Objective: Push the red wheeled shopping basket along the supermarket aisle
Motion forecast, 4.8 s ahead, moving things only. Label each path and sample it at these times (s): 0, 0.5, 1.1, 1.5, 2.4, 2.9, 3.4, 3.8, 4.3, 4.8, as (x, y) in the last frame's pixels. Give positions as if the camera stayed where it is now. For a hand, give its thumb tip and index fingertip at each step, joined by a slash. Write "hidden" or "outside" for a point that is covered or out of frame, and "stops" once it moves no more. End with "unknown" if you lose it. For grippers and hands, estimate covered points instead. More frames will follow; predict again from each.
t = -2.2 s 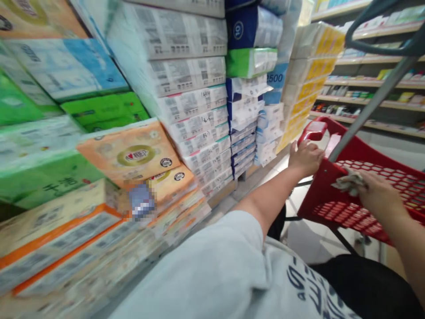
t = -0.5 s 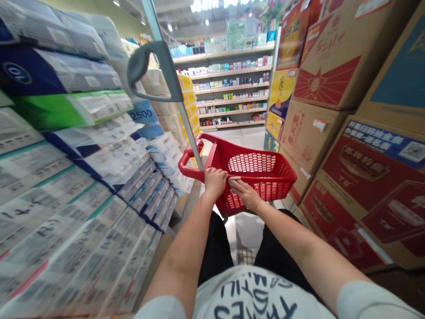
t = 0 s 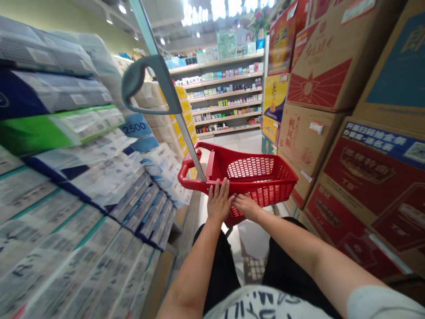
red wheeled shopping basket: (240, 177) (236, 174) (229, 176) (228, 177) (227, 177) (226, 176) (229, 179) (229, 177) (220, 179) (208, 178)
crumpled whitish cloth: (234, 198) (232, 194) (227, 198) (226, 187) (228, 185) (247, 185) (243, 198) (251, 181) (242, 184) (237, 198)
left hand: (232, 196)/(228, 181) (224, 187)/(219, 176) (215, 190)/(214, 178) (217, 192)/(215, 180) (222, 194)/(221, 182) (227, 195)/(227, 182) (236, 197)/(236, 184) (238, 199)/(241, 184) (223, 197)/(227, 183) (226, 196)/(229, 184)
right hand: (234, 203)/(228, 201) (232, 199)/(226, 196) (227, 201)/(221, 199) (228, 192)/(223, 190) (237, 186)/(231, 180) (251, 189)/(245, 183) (247, 199)/(243, 199) (256, 188)/(251, 183) (248, 189)/(241, 186) (239, 203)/(234, 200)

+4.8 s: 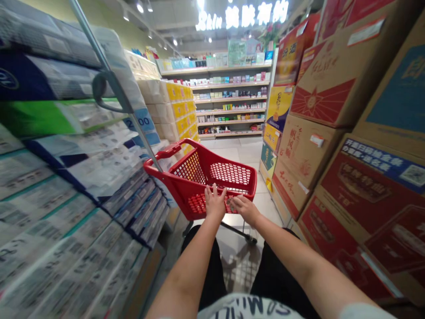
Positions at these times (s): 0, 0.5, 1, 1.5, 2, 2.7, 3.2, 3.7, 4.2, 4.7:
red wheeled shopping basket: (206, 179) (208, 182) (218, 180) (216, 179) (213, 178) (232, 176) (240, 177) (241, 180) (241, 178) (239, 176)
crumpled whitish cloth: (232, 202) (235, 197) (242, 201) (247, 211) (254, 197) (250, 201) (231, 219) (236, 218) (239, 217) (238, 201)
left hand: (222, 199)/(226, 187) (226, 206)/(231, 191) (240, 205)/(238, 190) (238, 202)/(238, 191) (236, 202)/(235, 191) (238, 203)/(237, 191) (230, 199)/(230, 194) (233, 209)/(233, 197) (237, 219)/(234, 202) (236, 217)/(231, 202)
right hand: (234, 207)/(229, 204) (241, 200)/(234, 196) (247, 207)/(240, 201) (248, 217)/(242, 215) (260, 200)/(254, 199) (255, 212)/(247, 205) (236, 226)/(229, 223) (241, 224)/(235, 220) (246, 225)/(238, 220) (247, 211)/(238, 203)

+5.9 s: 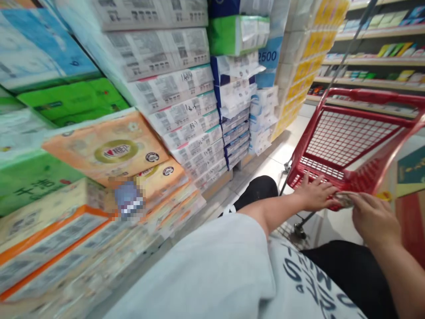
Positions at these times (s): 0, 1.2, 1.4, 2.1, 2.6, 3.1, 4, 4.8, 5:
red wheeled shopping basket: (349, 152) (339, 147) (340, 145) (338, 147) (338, 147) (336, 148) (326, 150) (334, 144) (335, 143)
crumpled whitish cloth: (345, 198) (322, 200) (325, 199) (342, 179) (342, 191) (340, 189) (311, 166) (307, 155) (307, 153)
left hand: (339, 204)/(339, 189) (322, 194)/(327, 180) (325, 193)/(325, 181) (321, 198)/(324, 179) (324, 193)/(327, 179) (342, 190)/(337, 183) (296, 169)/(294, 176) (291, 157)/(292, 153) (292, 162)/(292, 151)
right hand: (354, 206)/(347, 188) (319, 201)/(313, 198) (331, 204)/(322, 200) (343, 181)/(338, 176) (331, 196)/(329, 190) (336, 194)/(336, 186) (315, 173)/(308, 170) (307, 161)/(303, 159) (310, 158)/(306, 157)

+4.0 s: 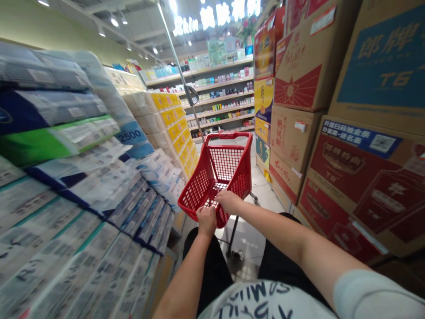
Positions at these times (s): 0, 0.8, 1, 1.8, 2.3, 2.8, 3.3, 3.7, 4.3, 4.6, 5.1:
red wheeled shopping basket: (218, 180) (220, 173) (220, 172) (223, 173) (225, 174) (225, 172) (225, 169) (225, 168) (231, 170) stops
crumpled whitish cloth: (218, 197) (212, 190) (211, 189) (214, 186) (208, 204) (209, 204) (211, 191) (219, 176) (218, 178) (211, 180) (225, 169)
left hand: (212, 208)/(216, 213) (203, 200)/(203, 196) (207, 203)/(201, 195) (204, 208)/(198, 197) (205, 211)/(196, 202) (199, 207)/(196, 194) (207, 200)/(204, 188) (208, 199)/(205, 187) (207, 201)/(203, 188) (209, 197)/(207, 183) (213, 196)/(210, 184)
right hand: (224, 200)/(220, 201) (215, 194)/(212, 195) (216, 191)/(213, 192) (214, 194)/(208, 193) (208, 211)/(206, 211) (210, 207)/(205, 208) (212, 194)/(207, 193) (223, 179)/(216, 178) (228, 184)/(217, 178) (220, 185)/(210, 183) (232, 174)/(224, 172)

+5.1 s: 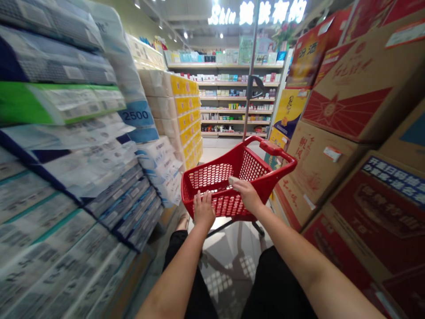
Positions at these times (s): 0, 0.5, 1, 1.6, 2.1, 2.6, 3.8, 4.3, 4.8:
crumpled whitish cloth: (232, 181) (231, 196) (215, 210) (231, 198) (235, 210) (236, 201) (243, 200) (244, 198) (245, 181)
left hand: (211, 207)/(210, 192) (210, 209)/(212, 191) (208, 207)/(205, 195) (229, 195)/(227, 185) (220, 202)/(225, 188) (219, 203)/(225, 189) (233, 198)/(231, 186) (233, 196)/(231, 186) (235, 199)/(233, 188)
right hand: (238, 188)/(231, 183) (232, 205)/(225, 202) (218, 213)/(210, 210) (233, 200)/(229, 199) (238, 206)/(234, 205) (241, 202)/(236, 201) (247, 200)/(240, 196) (247, 199)/(241, 194) (252, 185)/(244, 179)

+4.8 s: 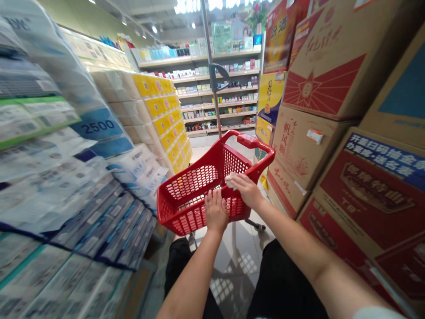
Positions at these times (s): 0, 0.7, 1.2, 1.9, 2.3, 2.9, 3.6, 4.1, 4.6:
red wheeled shopping basket: (212, 186) (216, 188) (217, 187) (218, 190) (219, 188) (207, 198) (205, 204) (210, 206) (209, 216)
crumpled whitish cloth: (230, 181) (252, 202) (252, 189) (252, 168) (248, 171) (221, 191) (221, 228) (222, 244) (224, 251)
left hand: (223, 200)/(220, 189) (231, 202)/(227, 191) (232, 202)/(228, 190) (233, 205)/(228, 192) (227, 204)/(221, 189) (198, 212)/(197, 195) (207, 221)/(210, 198) (211, 226)/(211, 202) (209, 237)/(210, 211)
right hand: (238, 184)/(229, 178) (250, 207)/(249, 198) unknown

